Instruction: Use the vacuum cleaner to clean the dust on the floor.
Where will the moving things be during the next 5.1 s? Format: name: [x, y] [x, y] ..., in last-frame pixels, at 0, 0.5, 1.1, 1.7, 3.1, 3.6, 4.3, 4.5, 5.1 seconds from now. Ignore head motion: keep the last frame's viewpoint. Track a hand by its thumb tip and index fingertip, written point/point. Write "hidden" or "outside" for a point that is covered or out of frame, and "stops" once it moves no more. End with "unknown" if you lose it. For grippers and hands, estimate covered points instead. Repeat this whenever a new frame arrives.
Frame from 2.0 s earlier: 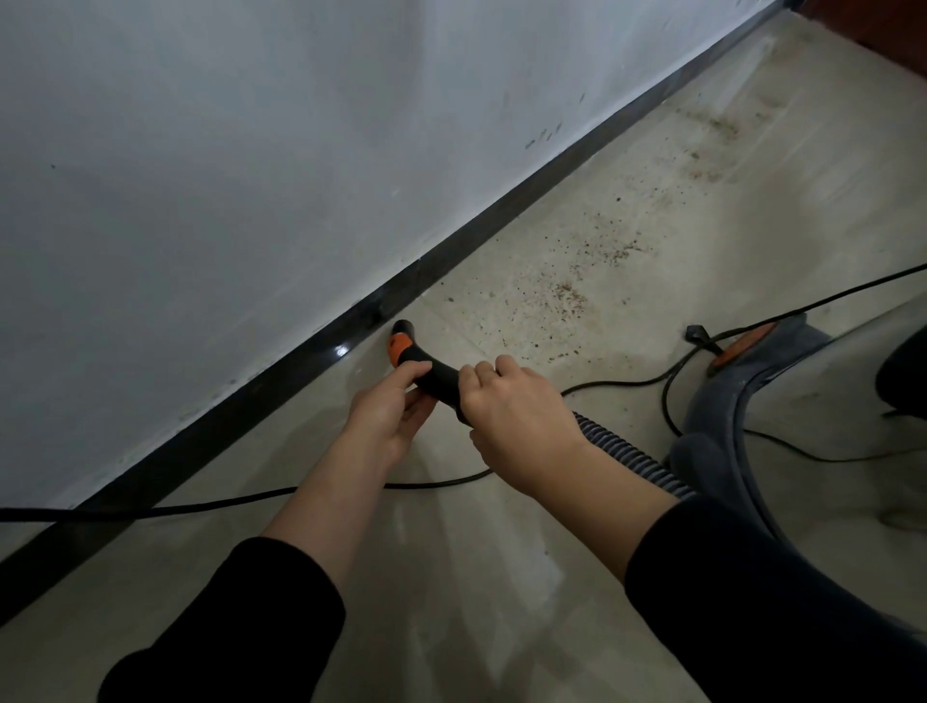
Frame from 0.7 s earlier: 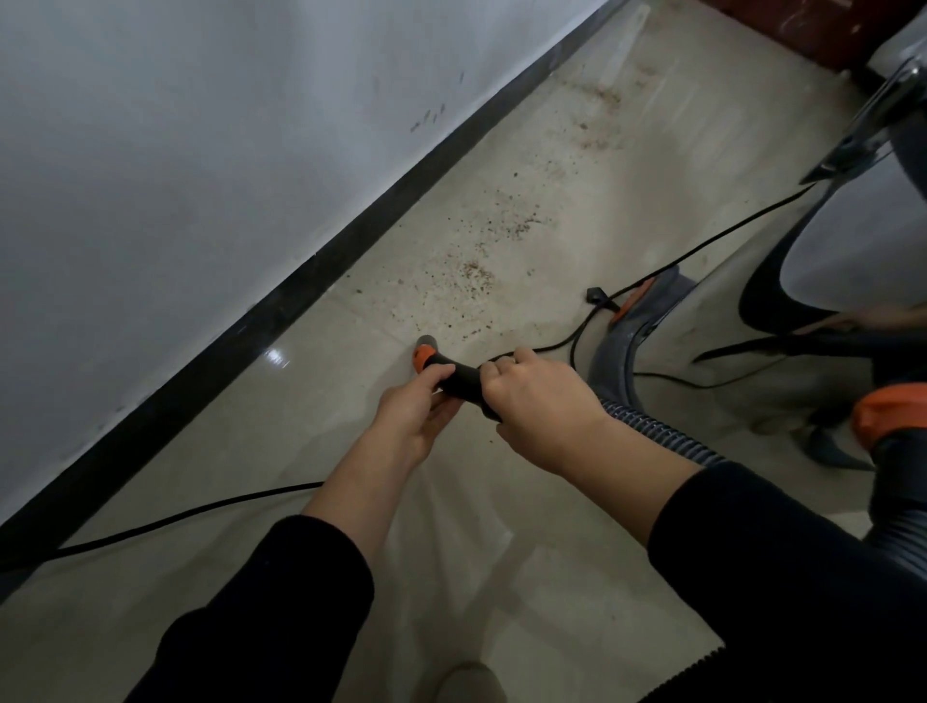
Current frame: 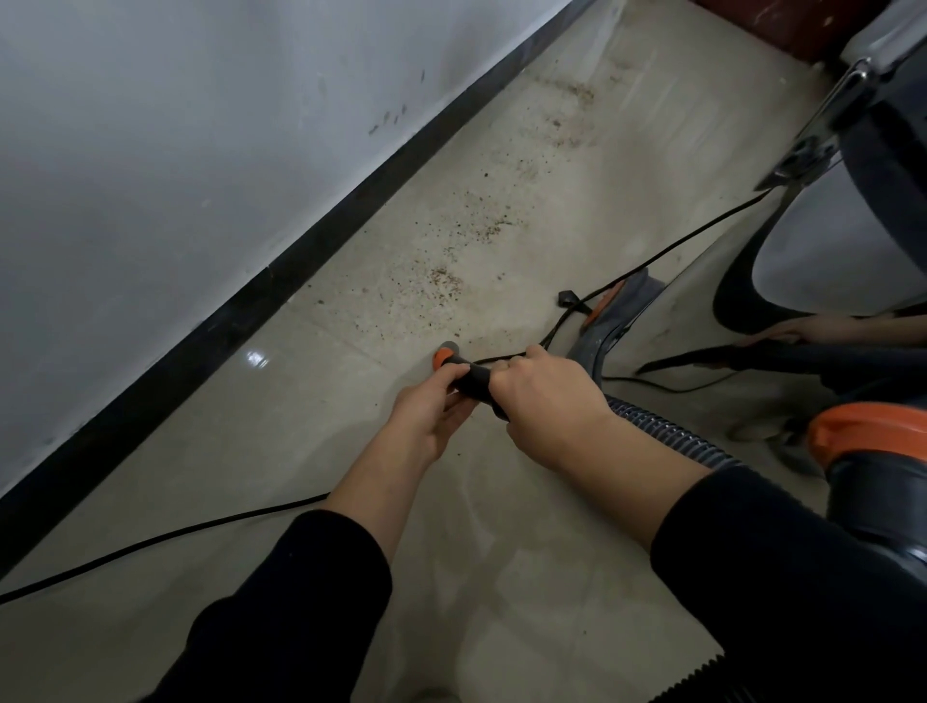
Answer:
black and orange vacuum hose nozzle: [469, 378] [479, 353] [505, 345] [419, 355] [374, 341] [422, 333] [459, 319] [462, 312] [477, 302]
left hand: [467, 372]/[466, 372] [476, 350]/[473, 355] [505, 342]/[505, 350] [420, 351]/[420, 350] [375, 340]/[377, 338] [423, 332]/[421, 331] [458, 316]/[452, 326] [460, 308]/[453, 316] [475, 300]/[470, 311]
right hand: [508, 389]/[494, 377] [520, 363]/[501, 349] [536, 348]/[516, 335] [456, 364]/[443, 341] [415, 345]/[397, 329] [466, 333]/[451, 325] [504, 321]/[487, 309] [506, 312]/[486, 302] [514, 304]/[501, 293]

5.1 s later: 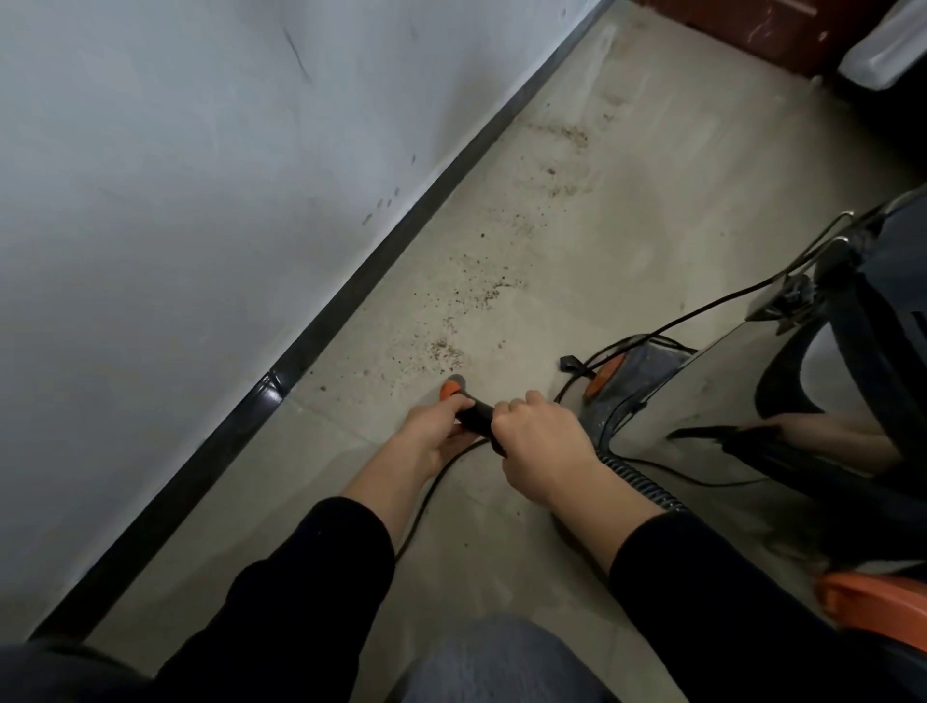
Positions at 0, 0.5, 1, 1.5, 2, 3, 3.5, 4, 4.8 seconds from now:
black and orange vacuum hose nozzle: [474, 412] [428, 422] [374, 433] [346, 439] [331, 452] [344, 412] [329, 408] [358, 402] [419, 410]
left hand: [472, 403]/[468, 407] [427, 415]/[422, 417] [376, 426]/[370, 427] [348, 432]/[343, 432] [333, 441]/[326, 445] [344, 406]/[342, 411] [330, 402]/[329, 406] [358, 395]/[360, 399] [418, 404]/[419, 408]
right hand: [510, 426]/[497, 411] [466, 438]/[454, 418] [409, 443]/[406, 426] [378, 450]/[378, 431] [369, 464]/[365, 442] [375, 430]/[372, 405] [362, 425]/[354, 400] [388, 420]/[381, 394] [448, 429]/[443, 408]

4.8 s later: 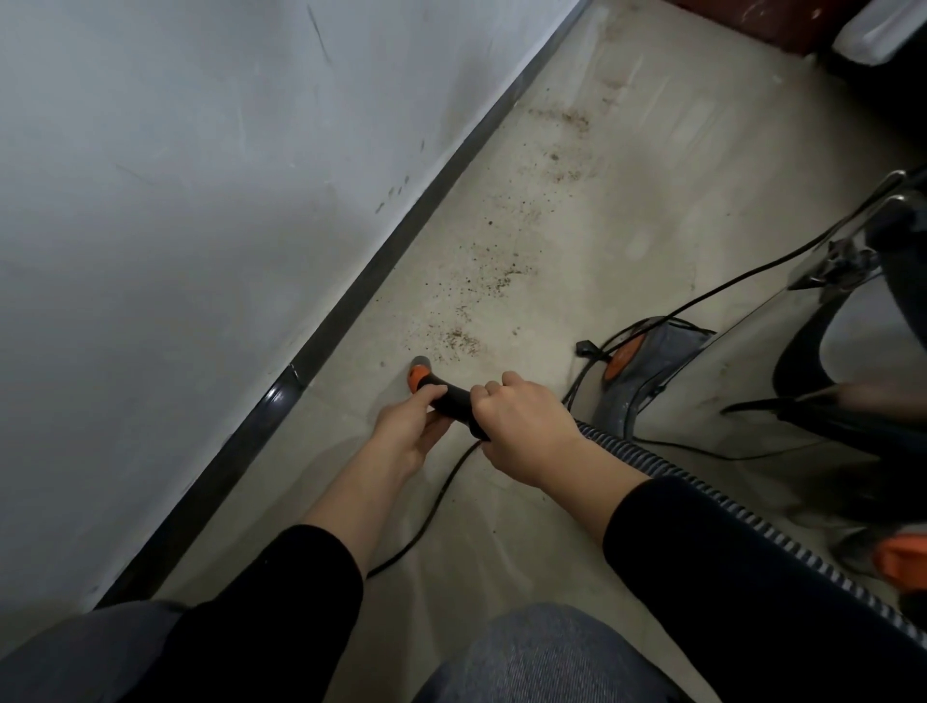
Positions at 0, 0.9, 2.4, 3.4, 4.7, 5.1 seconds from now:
black and orange vacuum hose nozzle: [448, 397] [504, 388] [526, 362] [447, 377] [427, 361] [464, 349]
left hand: [444, 391]/[444, 396] [504, 384]/[504, 391] [525, 358]/[520, 364] [444, 374]/[441, 376] [427, 357]/[424, 362] [463, 349]/[461, 354]
right hand: [481, 413]/[474, 393] [541, 406]/[531, 389] [558, 381]/[547, 363] [482, 394]/[473, 370] [460, 375]/[452, 355] [498, 358]/[488, 341]

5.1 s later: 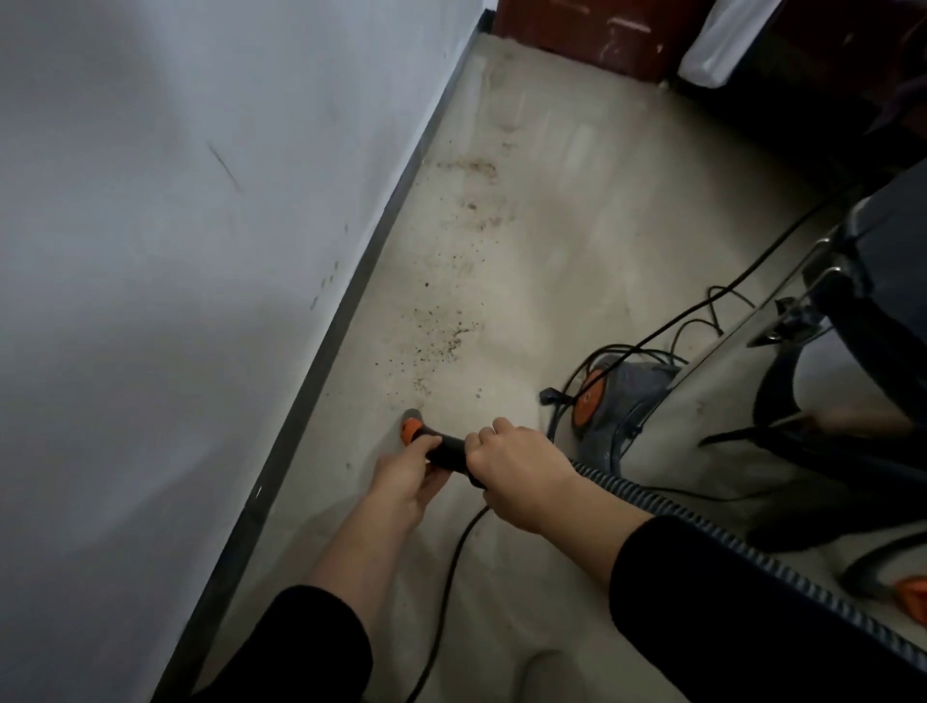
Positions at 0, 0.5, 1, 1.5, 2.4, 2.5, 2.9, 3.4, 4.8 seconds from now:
black and orange vacuum hose nozzle: [442, 448] [455, 430] [464, 421] [455, 425] [377, 449] [369, 449] [357, 439] [365, 429] [509, 430]
left hand: [438, 444]/[435, 446] [452, 426]/[447, 430] [459, 417]/[451, 421] [450, 422]/[444, 423] [376, 442]/[375, 444] [367, 443]/[365, 445] [354, 433]/[351, 439] [362, 424]/[362, 431] [504, 427]/[497, 431]
right hand: [484, 458]/[468, 439] [499, 439]/[484, 425] [508, 430]/[491, 417] [500, 434]/[483, 422] [421, 456]/[404, 440] [413, 456]/[393, 439] [401, 446]/[382, 427] [409, 440]/[390, 418] [554, 450]/[538, 429]

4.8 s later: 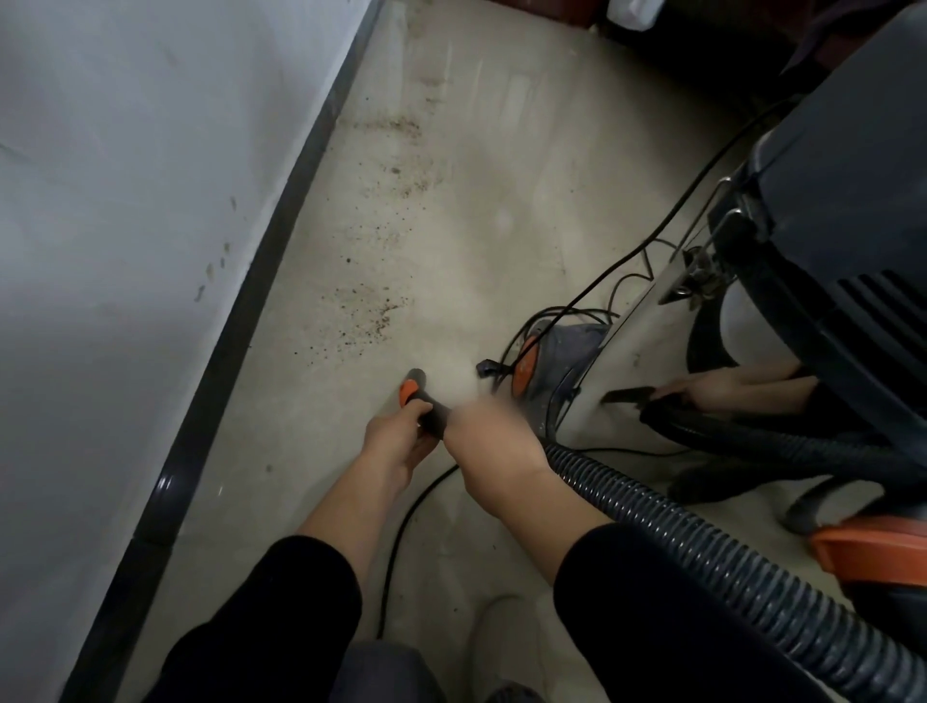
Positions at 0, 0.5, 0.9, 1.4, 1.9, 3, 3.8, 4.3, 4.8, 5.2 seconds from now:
black and orange vacuum hose nozzle: [432, 413] [381, 398] [345, 394] [316, 389] [349, 387] [389, 12] outside outside outside outside
gray and steel vacuum cleaner canister: [760, 333] [760, 333] [760, 333] [760, 333] [760, 333] [760, 333] [826, 353] [822, 429] [864, 507] [877, 548]
left hand: [429, 409]/[426, 413] [380, 395]/[374, 399] [344, 390]/[338, 394] [316, 383]/[316, 390] [352, 374]/[360, 392] outside/[390, 46] outside outside outside outside
right hand: [474, 432]/[458, 411] [424, 414]/[408, 391] [389, 410]/[371, 387] [361, 405]/[342, 383] [396, 398]/[380, 375] outside outside outside outside outside

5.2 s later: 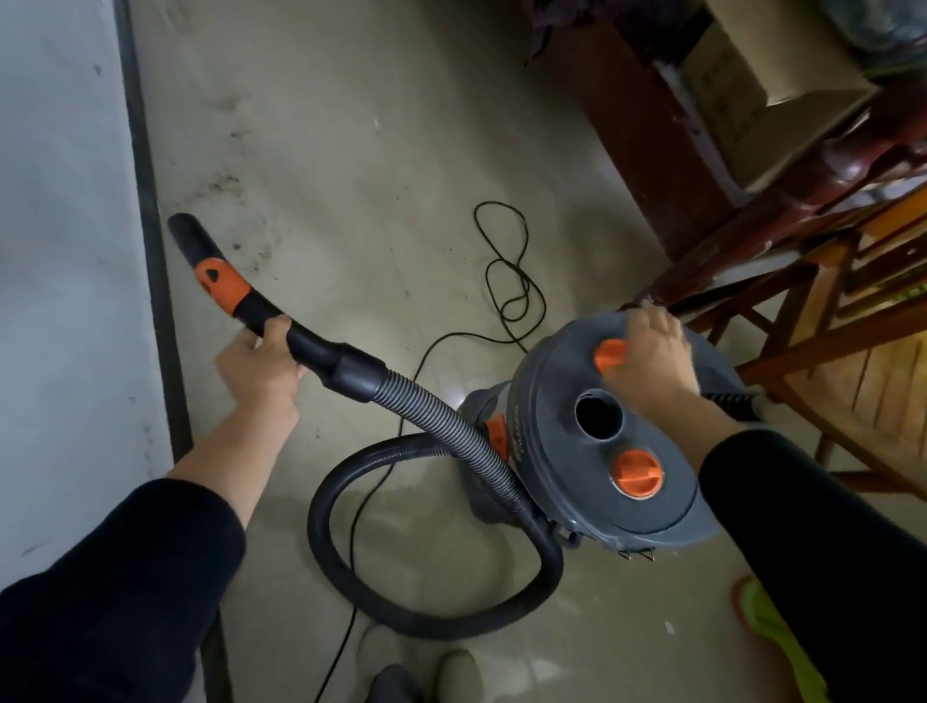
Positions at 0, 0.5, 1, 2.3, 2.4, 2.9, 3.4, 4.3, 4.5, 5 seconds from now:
black and orange vacuum hose nozzle: [265, 316] [228, 337] [209, 389] [270, 449] [276, 451] [289, 454] [290, 447] [263, 473] [253, 475] [230, 487]
left hand: [284, 321]/[287, 321] [250, 339]/[251, 340] [227, 389]/[227, 393] [279, 448]/[280, 458] [285, 449]/[286, 460] [292, 446]/[294, 456] [288, 438]/[294, 442] [263, 462]/[267, 468] [254, 466]/[258, 470] [230, 479]/[236, 480]
right hand: [613, 365]/[633, 321] [299, 416]/[300, 341] [277, 445]/[272, 382] [291, 472]/[304, 454] [298, 474]/[309, 457] [310, 473]/[295, 459] [308, 471]/[302, 452] [286, 491]/[272, 474] [278, 491]/[259, 475] [257, 499]/[230, 485]

